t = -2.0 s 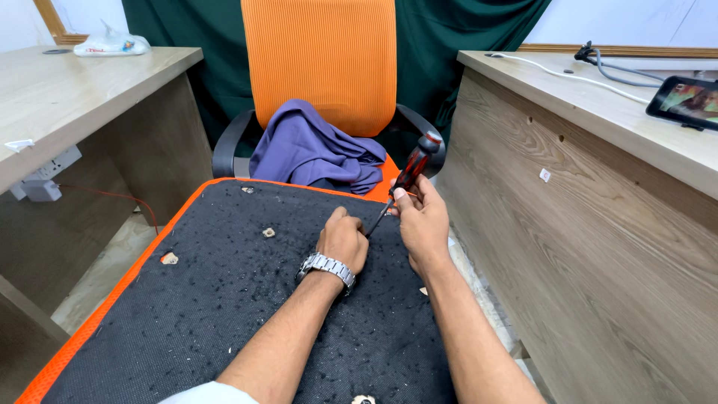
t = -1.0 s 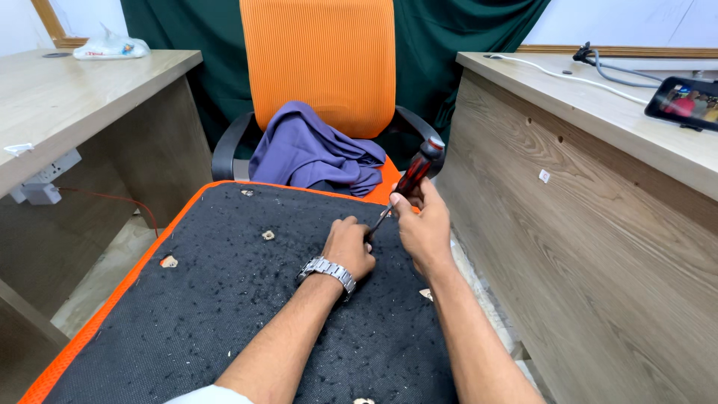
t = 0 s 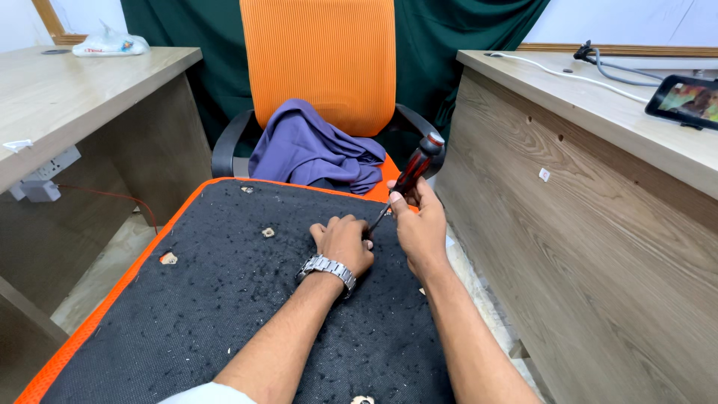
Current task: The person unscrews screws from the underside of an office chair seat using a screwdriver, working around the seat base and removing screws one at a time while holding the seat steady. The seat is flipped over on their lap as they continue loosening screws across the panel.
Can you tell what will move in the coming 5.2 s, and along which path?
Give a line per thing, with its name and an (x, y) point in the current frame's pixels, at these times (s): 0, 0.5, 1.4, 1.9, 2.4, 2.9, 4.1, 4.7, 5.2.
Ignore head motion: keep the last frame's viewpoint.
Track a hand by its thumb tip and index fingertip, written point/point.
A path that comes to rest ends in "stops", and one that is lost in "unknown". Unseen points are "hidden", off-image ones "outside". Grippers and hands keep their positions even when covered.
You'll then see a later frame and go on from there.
right hand: (390, 192)/(395, 175) (393, 191)/(403, 167) (394, 192)/(400, 175) (394, 189)/(397, 175) (395, 188)/(401, 176) (396, 192)/(403, 190) (398, 190)/(406, 176) (395, 190)/(405, 179) (398, 192)/(408, 183)

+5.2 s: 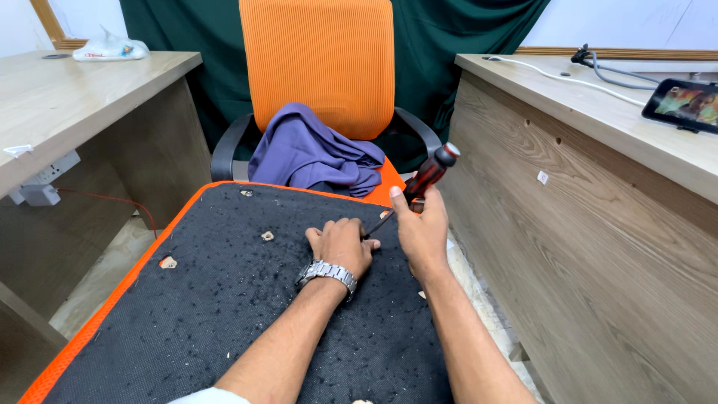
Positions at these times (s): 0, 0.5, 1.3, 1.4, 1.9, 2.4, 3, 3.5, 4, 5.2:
red and black screwdriver: (415, 189) (412, 188) (408, 183) (413, 186) (416, 188) (415, 187) (414, 186) (412, 181) (410, 183) (392, 192)
right hand: (395, 193)/(405, 185) (390, 191)/(404, 181) (396, 191)/(405, 175) (394, 192)/(403, 183) (396, 192)/(409, 181) (396, 190)/(409, 177) (395, 192)/(408, 176) (397, 192)/(407, 183) (394, 193)/(406, 183) (378, 205)/(388, 178)

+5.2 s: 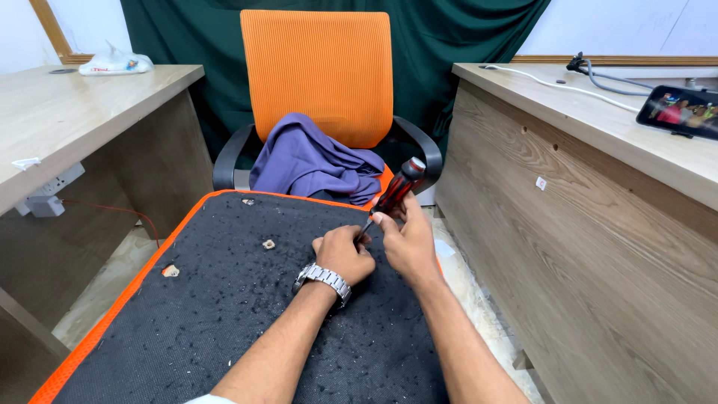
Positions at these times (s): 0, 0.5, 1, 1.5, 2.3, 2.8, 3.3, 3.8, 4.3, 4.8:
red and black screwdriver: (389, 201) (422, 195) (421, 196) (408, 197) (411, 194) (411, 193) (403, 192) stops
right hand: (376, 213)/(385, 187) (411, 201)/(429, 178) (408, 202)/(425, 181) (398, 206)/(419, 171) (399, 202)/(424, 168) (398, 200)/(424, 167) (387, 201)/(403, 178) (383, 199)/(399, 185) stops

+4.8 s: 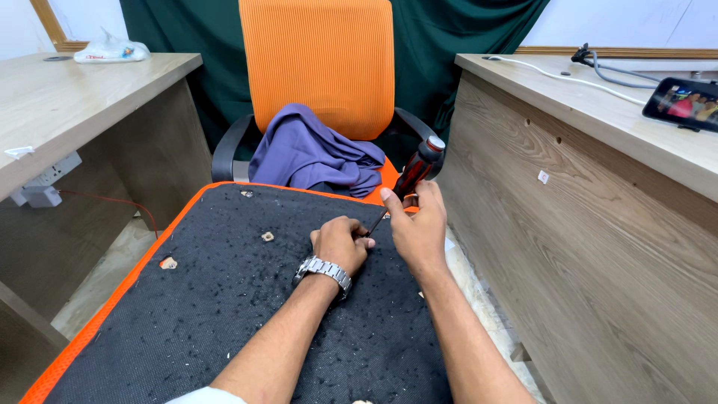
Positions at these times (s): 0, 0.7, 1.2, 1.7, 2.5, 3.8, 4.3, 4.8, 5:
red and black screwdriver: (405, 186) (410, 193) (419, 221) (420, 222) (421, 221) (427, 211) (428, 208) (426, 207) (423, 200)
small black screw: hidden (405, 296) (405, 296) (399, 291) (391, 284) (384, 253) (377, 245) (371, 237) (362, 236)
left hand: (370, 241)/(364, 238) (376, 258)/(372, 243) (373, 245)/(369, 233) (405, 306)/(392, 278) (398, 272)/(396, 267) (381, 256)/(380, 252) (396, 262)/(402, 248) (365, 245)/(374, 233) (365, 244)/(370, 231)
right hand: (386, 195)/(401, 180) (400, 205)/(412, 184) (404, 218)/(414, 220) (410, 216)/(422, 218) (410, 217)/(420, 218) (414, 207)/(426, 207) (414, 209)/(428, 203) (411, 206)/(428, 200) (408, 203)/(428, 193)

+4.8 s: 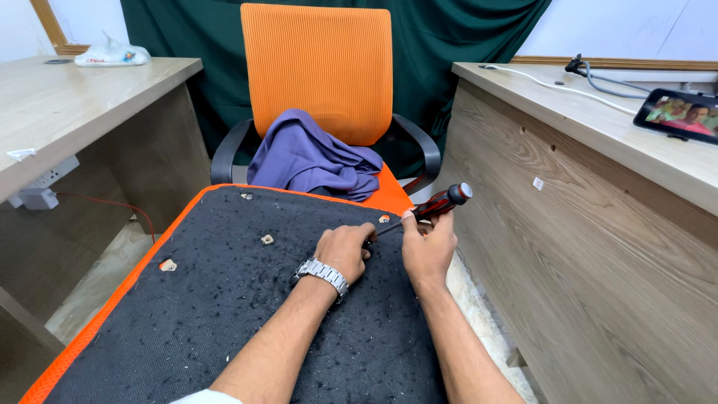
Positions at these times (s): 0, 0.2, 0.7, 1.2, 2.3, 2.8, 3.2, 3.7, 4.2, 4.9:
red and black screwdriver: (423, 213) (420, 207) (425, 203) (419, 204) (395, 181) (411, 189) (408, 189) (406, 189) (412, 190) (411, 193)
right hand: (408, 213)/(425, 207) (405, 210)/(425, 200) (408, 203)/(426, 194) (405, 205)/(423, 192) (374, 191)/(392, 180) (390, 198)/(402, 185) (396, 201)/(405, 176) (396, 200)/(401, 180) (398, 200)/(404, 180) (391, 201)/(403, 183)

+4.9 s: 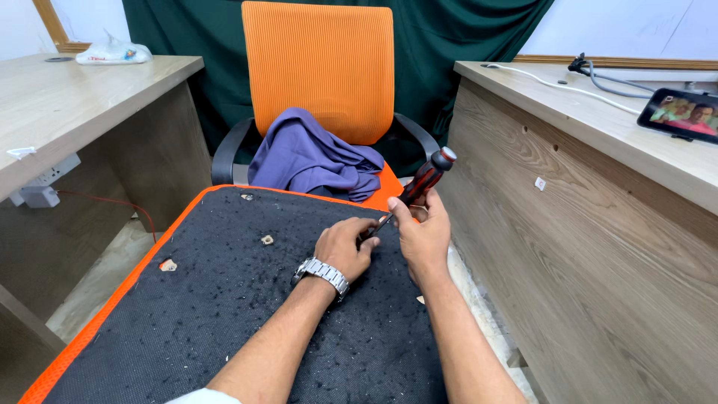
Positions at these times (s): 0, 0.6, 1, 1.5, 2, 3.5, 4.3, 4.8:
right hand: (392, 201)/(404, 182) (389, 201)/(406, 191) (388, 202)/(400, 188) (388, 205)/(400, 189) (381, 201)/(391, 191) (381, 202)/(397, 187) (380, 207)/(389, 178) (384, 207)/(392, 181)

